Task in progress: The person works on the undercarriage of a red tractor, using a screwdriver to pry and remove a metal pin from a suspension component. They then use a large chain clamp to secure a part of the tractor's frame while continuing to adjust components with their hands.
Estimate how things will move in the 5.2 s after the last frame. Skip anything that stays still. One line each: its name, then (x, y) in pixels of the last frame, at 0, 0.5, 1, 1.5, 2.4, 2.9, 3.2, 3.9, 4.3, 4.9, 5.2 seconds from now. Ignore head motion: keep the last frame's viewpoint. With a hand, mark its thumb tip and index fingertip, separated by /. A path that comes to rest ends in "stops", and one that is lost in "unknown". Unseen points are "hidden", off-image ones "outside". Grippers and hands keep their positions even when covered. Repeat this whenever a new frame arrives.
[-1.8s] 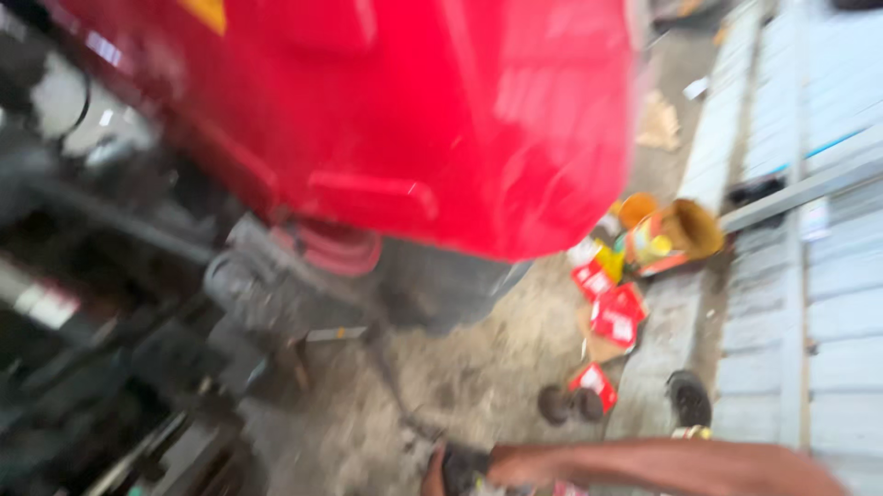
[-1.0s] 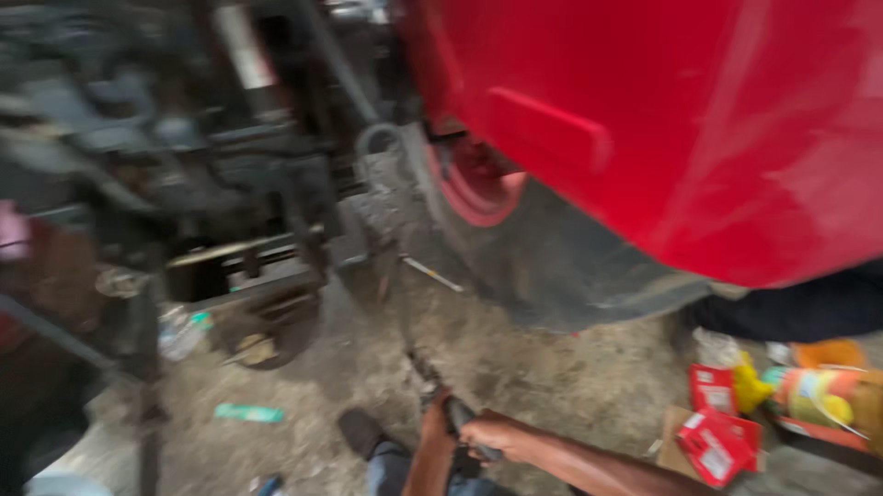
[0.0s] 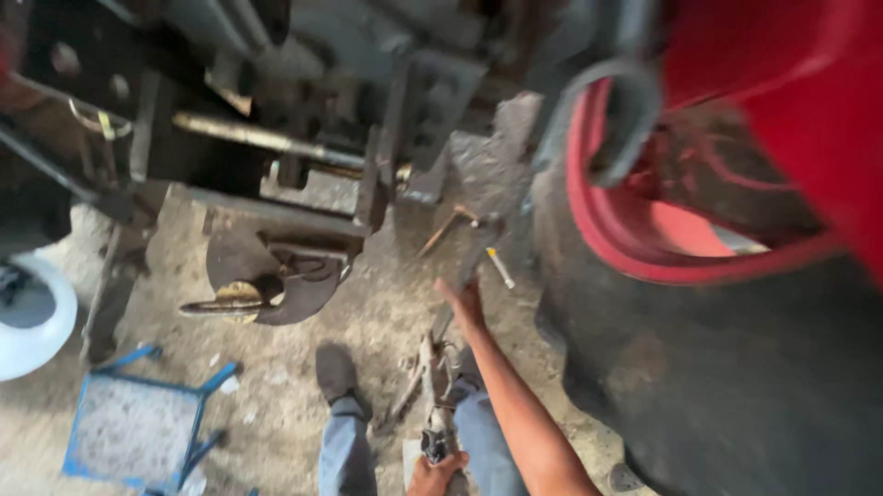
steel hitch link arm with lift rod: (435, 358) (451, 335) (451, 302) (441, 286) (456, 264) (446, 315) stops
grey rag: (469, 478) (483, 454) (490, 424) (457, 415) (390, 397) outside outside hidden hidden hidden hidden
left hand: (463, 447)/(454, 445) (485, 422)/(474, 434) (482, 375)/(479, 376) (455, 359)/(458, 369) (369, 346)/(401, 343) (318, 488)/(361, 420) outside unknown
right hand: (441, 281)/(456, 269) (472, 243)/(478, 238) (464, 200)/(474, 197) (442, 191)/(458, 178) (494, 238)/(506, 213) (607, 296)/(564, 260) outside unknown

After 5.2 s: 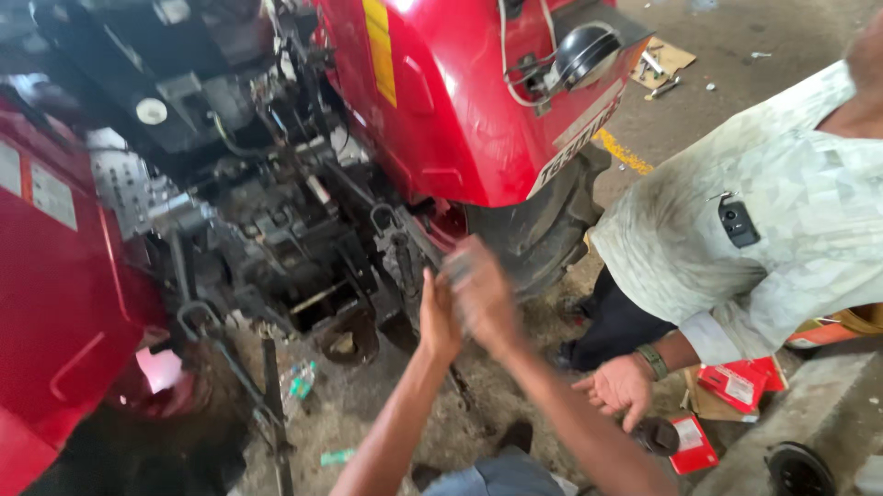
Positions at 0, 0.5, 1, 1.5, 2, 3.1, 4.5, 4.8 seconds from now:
grey rag: (455, 271) (531, 343) (513, 382) (503, 400) (502, 407) (533, 410) (513, 294) (465, 316)
left hand: (434, 277)/(472, 259) outside outside outside outside (601, 321)/(605, 311) (505, 298)/(504, 274) (478, 331)/(470, 313)
right hand: (464, 284)/(457, 255) (528, 332)/(514, 314) (504, 373)/(491, 357) (494, 397)/(478, 378) (491, 402)/(474, 384) (530, 400)/(511, 382) (537, 299)/(505, 295) (468, 306)/(462, 298)

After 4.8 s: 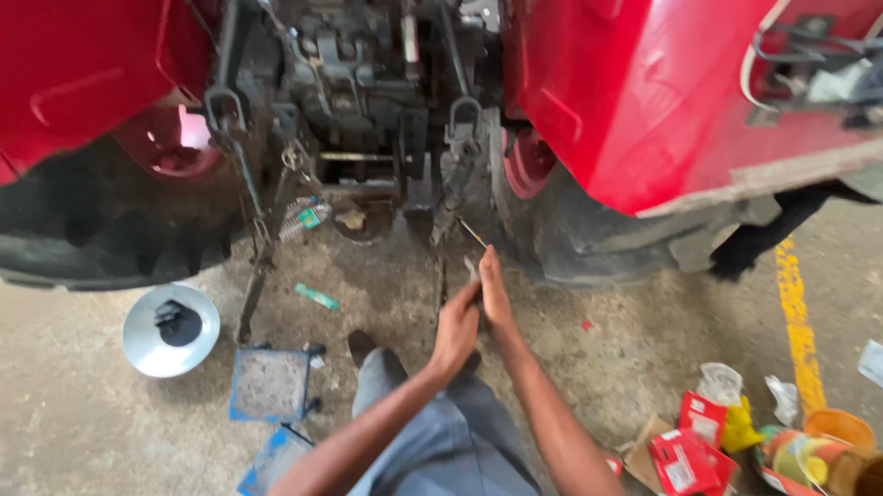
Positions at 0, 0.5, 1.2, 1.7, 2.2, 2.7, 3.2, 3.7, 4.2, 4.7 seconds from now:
steel hitch link arm with lift rod: (446, 214) (446, 214) (446, 214) (446, 214) (446, 214) (446, 214) (446, 214) (446, 214) (476, 201) (472, 207)
grey rag: (473, 274) (377, 279) (436, 231) (453, 210) (447, 206) (454, 236) (395, 298) (389, 309) hidden hidden
steel clevis pin: hidden (389, 210) (389, 210) (389, 210) (389, 210) (389, 210) (378, 215) (402, 215) (513, 214) (520, 150)
ring linchpin: hidden hidden (496, 221) (476, 151) hidden hidden hidden hidden hidden hidden
left hand: (476, 300)/(480, 277) (377, 258)/(383, 253) (436, 215)/(438, 211) (451, 193)/(452, 189) (447, 195)/(449, 192) (452, 231)/(451, 221) (386, 290)/(388, 277) (385, 291)/(386, 286) (496, 169)/(464, 152) (489, 161)/(475, 151)
right hand: (483, 266)/(483, 248) (394, 214)/(390, 202) (498, 216)/(494, 221) (484, 145)/(486, 152) (481, 161)/(482, 167) (495, 230)/(491, 236) (387, 222)/(389, 206) (417, 220)/(418, 231) (516, 225)/(513, 231) (531, 156)/(528, 151)

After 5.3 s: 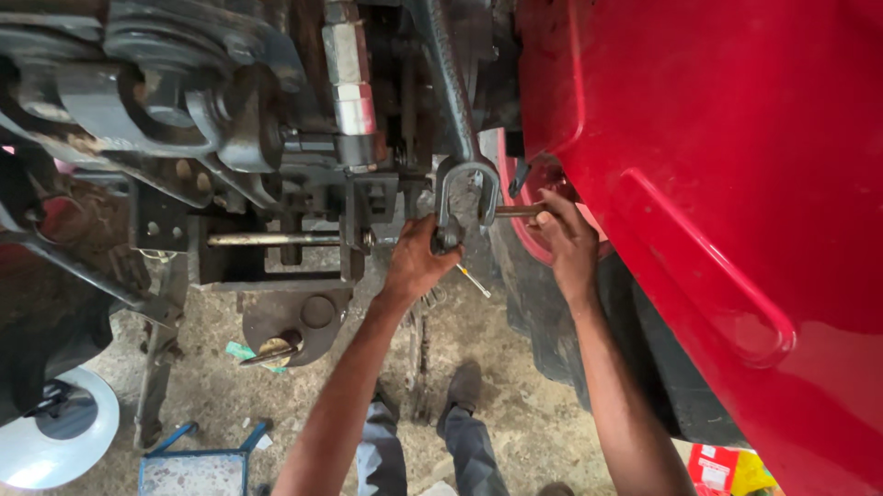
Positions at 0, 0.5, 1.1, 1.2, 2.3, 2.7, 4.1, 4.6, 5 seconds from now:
steel hitch link arm with lift rod: (436, 269) (435, 274) (437, 291) (440, 306) (439, 278) (440, 277) (439, 284) (446, 274) (443, 273)
grey rag: hidden hidden hidden hidden hidden hidden (523, 267) (448, 295) (451, 305)
left hand: (460, 250)/(445, 229) (459, 251)/(442, 230) (446, 294)/(438, 252) (447, 309)/(442, 262) (462, 264)/(429, 223) (465, 252)/(425, 229) (513, 199)/(518, 185) (448, 243)/(439, 222) (443, 260)/(436, 246)
right hand: (544, 218)/(542, 200) (543, 215)/(539, 202) (407, 299)/(416, 280) (419, 299)/(424, 282) (415, 286)/(413, 287) (425, 294)/(421, 301) (441, 287)/(433, 288) (440, 291)/(429, 284) (431, 288)/(428, 296)

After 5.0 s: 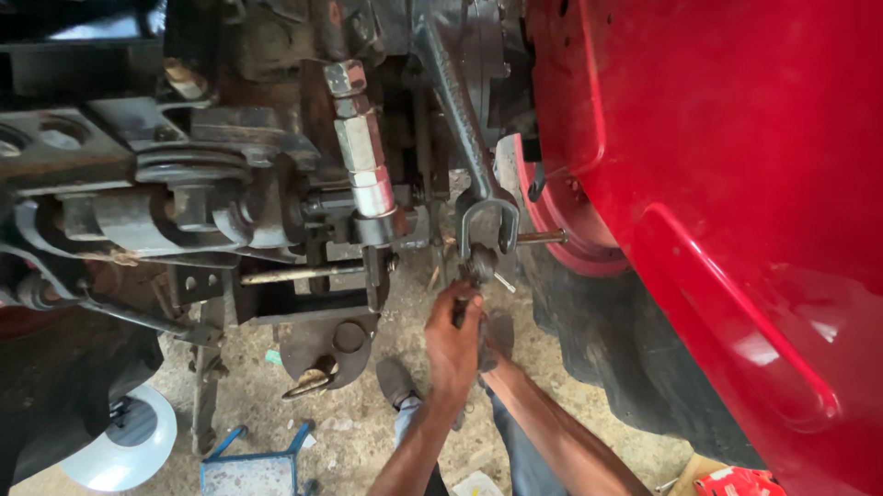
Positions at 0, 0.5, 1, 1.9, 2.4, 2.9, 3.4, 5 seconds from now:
grey rag: (486, 344) (573, 296) (567, 290) (533, 309) (513, 320) (479, 337) (475, 349) (479, 337)
left hand: (474, 301)/(465, 287) (549, 238)/(551, 228) (546, 230)/(553, 234) (488, 288)/(462, 258) (488, 274)/(479, 252) (457, 301)/(454, 287) (460, 318)/(459, 308) (449, 330)/(450, 311)
right hand: (462, 311)/(459, 317) (446, 303)/(453, 326) (443, 300)/(452, 323) (470, 294)/(464, 278) (466, 304)/(450, 298) (468, 331)/(462, 301) (452, 303)/(455, 321) (468, 300)/(465, 296)

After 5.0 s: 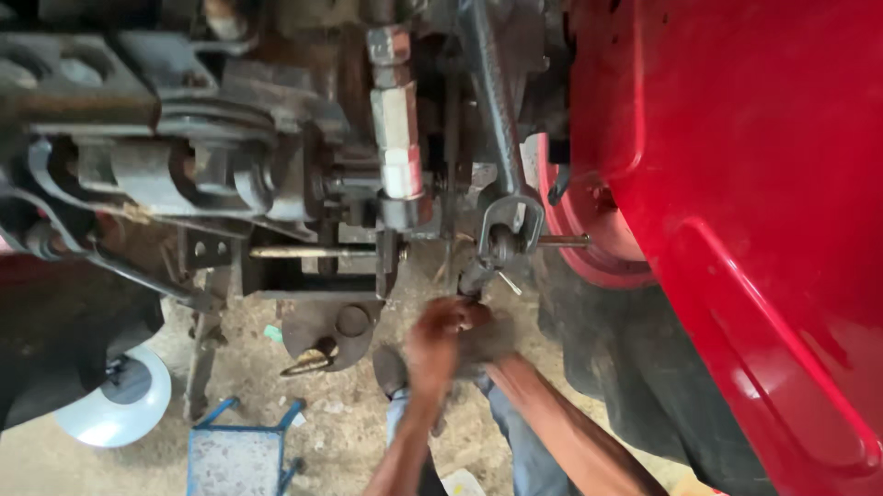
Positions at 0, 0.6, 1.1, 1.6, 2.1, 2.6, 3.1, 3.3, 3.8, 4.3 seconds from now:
steel hitch link arm with lift rod: (469, 287) (466, 288) (459, 290) (470, 295) (470, 291) (476, 288) (477, 293) (478, 289) (460, 333) (460, 333)
grey rag: (483, 338) (460, 374) (461, 349) (476, 349) (478, 344) (486, 343) (486, 351) (484, 350) (458, 458) (420, 453)
steel clevis pin: (563, 241) (563, 241) (563, 241) (562, 219) (554, 244) (550, 247) (518, 247) (499, 246) stops
left hand: (453, 327)/(456, 308) (449, 347)/(452, 324) (460, 310)/(470, 307) (464, 316)/(475, 315) (466, 311)/(478, 312) (472, 309)/(486, 313) (474, 315)/(486, 315) (479, 314)/(487, 311) (442, 416)/(445, 391) (400, 429)/(385, 403)
right hand: (476, 299)/(473, 295) (453, 317)/(451, 315) (520, 292)/(507, 287) (579, 218)/(550, 219) (584, 212)/(552, 200) (587, 215)/(551, 199) (573, 202)/(519, 192) (589, 172)/(547, 153) (482, 373)/(458, 358) (419, 440)/(412, 422)

